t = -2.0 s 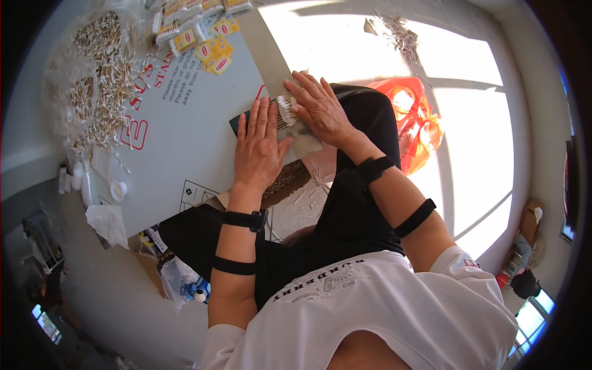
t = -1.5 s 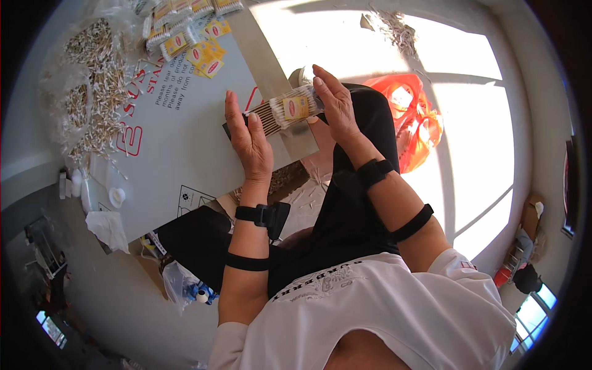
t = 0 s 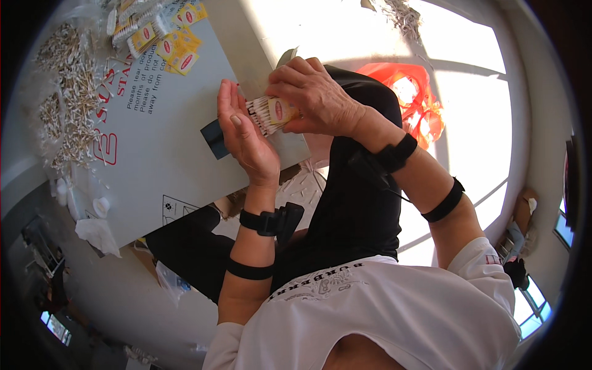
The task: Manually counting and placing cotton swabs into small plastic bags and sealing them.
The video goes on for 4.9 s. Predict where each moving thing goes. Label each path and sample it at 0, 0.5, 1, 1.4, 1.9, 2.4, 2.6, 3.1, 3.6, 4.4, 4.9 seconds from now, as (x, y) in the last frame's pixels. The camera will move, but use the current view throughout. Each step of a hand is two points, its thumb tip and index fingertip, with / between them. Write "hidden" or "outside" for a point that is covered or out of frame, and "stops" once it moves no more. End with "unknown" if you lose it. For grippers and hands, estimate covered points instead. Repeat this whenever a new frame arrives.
bundle of cotton swabs: (266, 114) (279, 110) (282, 111) (283, 111) (287, 111) (286, 112) (286, 111) (296, 100) (297, 98) (322, 98) (312, 147)
small clear bag with yellow label: (282, 110) (285, 110) (289, 111) (289, 111) (290, 112) (288, 112) (286, 112) (299, 99) (300, 97) (324, 96) (312, 144)
left hand: (232, 114)/(226, 82) (242, 114)/(241, 74) (271, 133)/(233, 98) (315, 145)/(265, 106) (315, 146)/(273, 109) (301, 154)/(285, 127) (295, 152)/(284, 127) (272, 111)/(266, 116) (270, 107)/(264, 111) (290, 115)/(303, 88) (302, 166)/(303, 155)
right hand: (291, 126)/(270, 95) (288, 128)/(272, 100) (295, 130)/(271, 93) (296, 132)/(272, 91) (292, 135)/(270, 94) (292, 133)/(266, 96) (291, 136)/(264, 96) (311, 90)/(304, 84) (315, 60)/(319, 61) (323, 62)/(316, 74) (277, 122)/(277, 133)

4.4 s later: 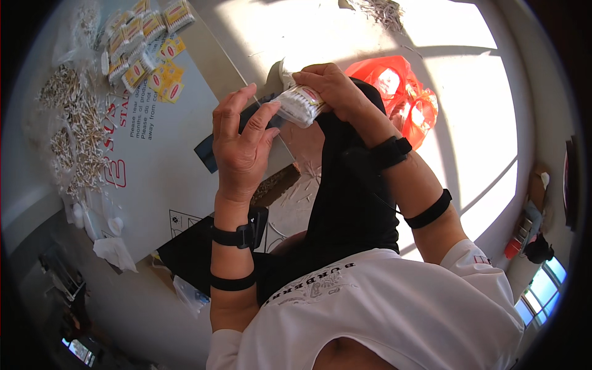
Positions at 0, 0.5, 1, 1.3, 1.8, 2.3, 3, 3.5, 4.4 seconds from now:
bundle of cotton swabs: (300, 105) (291, 152) (271, 154) (254, 154) hidden hidden (242, 145) (242, 149) (241, 157)
small clear bag with yellow label: (302, 103) (290, 149) (270, 153) (254, 154) (250, 156) (250, 158) (242, 145) (242, 146) (241, 157)
left hand: (268, 126)/(270, 100) (281, 170)/(276, 160) (259, 163)/(253, 168) (245, 159)/(236, 163) (248, 149)/(240, 152) (253, 147)/(234, 154) (237, 142)/(232, 135) (239, 143)/(233, 142) (237, 159)/(232, 154)
right hand: (294, 71)/(291, 83) (258, 134)/(261, 143) (251, 138)/(254, 146) (264, 165)/(251, 146) (258, 150)/(261, 146) (257, 149)/(262, 143) (255, 144)/(249, 131) (250, 144)/(251, 140) (253, 154)/(254, 149)

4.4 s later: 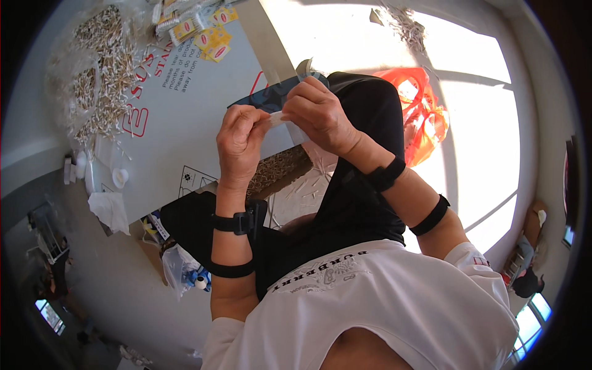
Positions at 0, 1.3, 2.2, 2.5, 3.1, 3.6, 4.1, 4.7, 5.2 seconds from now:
bundle of cotton swabs: (275, 119) (279, 117) (282, 124) (278, 121) (282, 121) (264, 101) (270, 116) (268, 113) (277, 149)
small clear bag with yellow label: (275, 119) (278, 116) (281, 123) (278, 121) (282, 121) (264, 101) (270, 118) (269, 116) (280, 164)
left hand: (269, 123)/(267, 115) (258, 112)/(257, 109) (266, 115)/(266, 112) (259, 116)/(260, 114) (267, 115)/(268, 112) (247, 122)/(251, 118) (268, 149)/(267, 146) (273, 145)/(274, 135) (266, 153)/(266, 156)
right hand: (287, 119)/(291, 112) (281, 105)/(288, 100) (280, 111)/(282, 107) (290, 110)/(289, 105) (280, 112)/(285, 107) (283, 115)/(280, 109) (293, 146)/(295, 140) (293, 141)/(288, 134) (284, 152)/(286, 146)

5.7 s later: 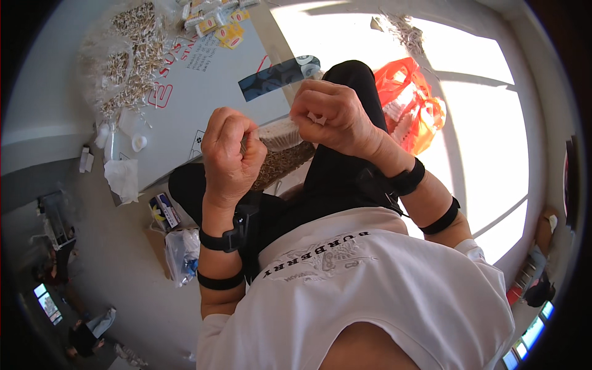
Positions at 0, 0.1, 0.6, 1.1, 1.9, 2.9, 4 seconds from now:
bundle of cotton swabs: (280, 136) (281, 140) (259, 139) (253, 132) (241, 169) (241, 168) (245, 158)
small clear bag with yellow label: (280, 134) (280, 138) (259, 144) (253, 134) (241, 171) (241, 170) (246, 159)
left hand: (249, 135)/(248, 132) (238, 142)/(236, 140) (224, 132)/(259, 128) (258, 146)/(240, 124) (268, 167)/(239, 151) (269, 170)/(240, 151) (261, 167)/(232, 148)
right hand: (301, 119)/(302, 116) (303, 123)/(304, 118) (298, 169)/(289, 159) (267, 147)/(261, 121) (262, 169)/(244, 152) (264, 167)/(248, 152) (263, 170)/(245, 144)

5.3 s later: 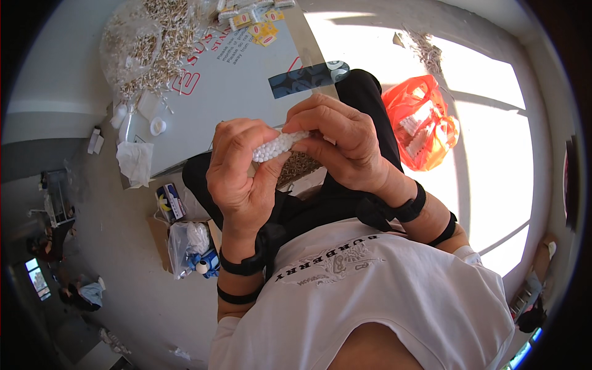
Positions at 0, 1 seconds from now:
bundle of cotton swabs: (279, 145) (284, 112)
small clear bag with yellow label: (279, 145) (284, 112)
left hand: (289, 149)/(275, 134) (289, 117)/(281, 105)
right hand: (295, 151)/(289, 130) (300, 114)/(290, 104)

